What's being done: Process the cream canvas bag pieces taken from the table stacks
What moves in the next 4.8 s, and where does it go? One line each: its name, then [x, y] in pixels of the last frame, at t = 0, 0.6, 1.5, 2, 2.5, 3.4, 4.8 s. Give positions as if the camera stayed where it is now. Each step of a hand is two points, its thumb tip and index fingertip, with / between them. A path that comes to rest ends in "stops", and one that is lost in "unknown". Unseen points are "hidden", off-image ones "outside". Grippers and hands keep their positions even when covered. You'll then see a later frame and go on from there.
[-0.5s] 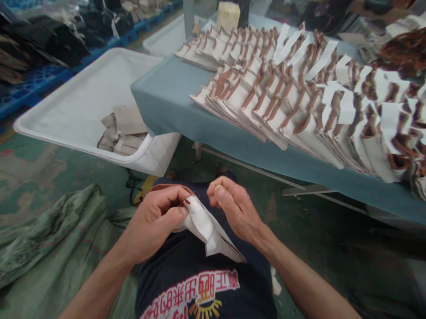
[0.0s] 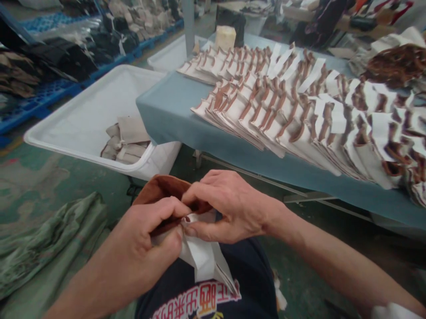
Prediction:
cream canvas bag piece with brown lining and white label: [190, 226] [185, 225] [190, 227] [191, 232] [191, 227] [188, 235] [192, 235]
left hand: [180, 227]/[192, 238] [175, 218]/[184, 226] [179, 207]/[186, 234] [192, 234]/[178, 256] [194, 238]/[180, 259] [192, 239]/[184, 256] [217, 246]/[203, 267]
right hand: [183, 230]/[186, 212] [189, 219]/[197, 220] [202, 223]/[203, 228] [205, 234]/[210, 240] [191, 233]/[209, 247] [198, 234]/[205, 242] [218, 210]/[222, 231]

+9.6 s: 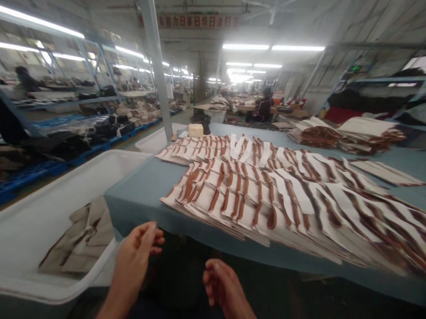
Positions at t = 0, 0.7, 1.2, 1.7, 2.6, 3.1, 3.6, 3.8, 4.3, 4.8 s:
cream canvas bag piece with brown lining: [172, 199] [166, 207] [154, 262] outside outside hidden outside outside outside hidden
right hand: [211, 259]/[202, 267] [204, 206]/[198, 205] [171, 281]/[180, 250] outside outside unknown

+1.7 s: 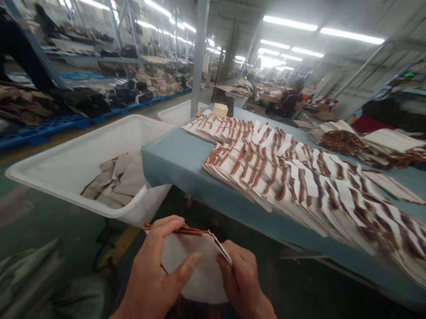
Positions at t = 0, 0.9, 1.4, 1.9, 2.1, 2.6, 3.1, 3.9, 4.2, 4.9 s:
cream canvas bag piece with brown lining: [194, 261] [211, 299] [230, 312] [225, 305] [216, 297] outside [184, 307] [193, 312] [195, 311] [207, 306]
left hand: [191, 247]/[183, 231] [205, 288]/[205, 298] [214, 296]/[214, 316] [221, 284]/[212, 301] [214, 280]/[208, 300] [191, 269]/[189, 297] [185, 279]/[184, 299] [186, 283]/[189, 300] [185, 273]/[179, 290] [194, 295]/[202, 286]
right hand: [221, 255]/[212, 261] [210, 303]/[221, 301] [228, 303]/[227, 297] [212, 283]/[223, 292] [210, 280]/[222, 295] [185, 297]/[200, 309] [190, 313]/[204, 269] [183, 300]/[205, 298] [194, 280]/[208, 285] [200, 294]/[205, 292]

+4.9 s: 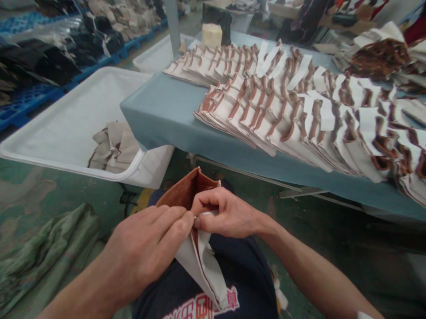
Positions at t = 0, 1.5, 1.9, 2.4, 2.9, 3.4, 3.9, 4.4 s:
cream canvas bag piece with brown lining: [198, 235] [189, 254] [194, 258] [201, 256] [194, 256] [199, 260] [209, 257] [193, 252]
left hand: [183, 228]/[194, 221] [180, 247]/[170, 257] [190, 232]/[167, 264] [192, 227]/[171, 249] [157, 252]/[144, 287] [148, 197]/[153, 201] [189, 226]/[194, 232] [193, 219]/[189, 226]
right hand: [193, 227]/[199, 225] [193, 252]/[194, 262] [196, 247]/[210, 256] [192, 234]/[203, 244] [215, 231]/[212, 228] [207, 230]/[220, 226] [203, 227]/[221, 220] [197, 219]/[204, 218]

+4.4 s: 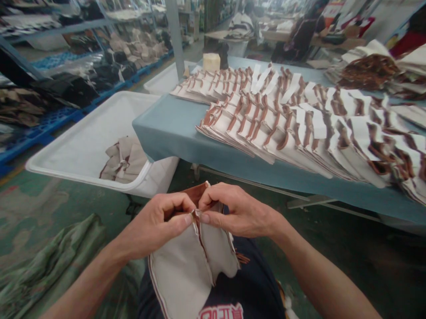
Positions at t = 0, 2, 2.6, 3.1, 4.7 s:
cream canvas bag piece with brown lining: [193, 248] [195, 241] [198, 239] [183, 240] [184, 249]
left hand: [193, 218]/[190, 226] [170, 223]/[189, 226] [178, 219]/[196, 215] [167, 225]/[172, 243] [187, 226]/[168, 261]
right hand: [197, 219]/[203, 219] [200, 222]/[200, 225] [199, 224]/[204, 224] [194, 229]/[193, 234] [187, 240]/[194, 247]

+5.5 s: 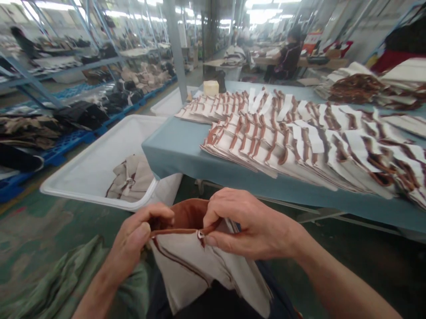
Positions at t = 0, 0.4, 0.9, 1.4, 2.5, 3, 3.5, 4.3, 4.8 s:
cream canvas bag piece with brown lining: [203, 257] [219, 271] [217, 268] [215, 264] [202, 255] [199, 262] [203, 268] [208, 267] [205, 272]
right hand: [202, 235]/[210, 239] [205, 244]/[213, 245] [203, 241]/[209, 241] [209, 220]/[210, 232] [202, 238]/[203, 240] [199, 250]/[204, 250] [205, 256]/[208, 266] [199, 269]/[214, 268] [216, 264]/[216, 276]

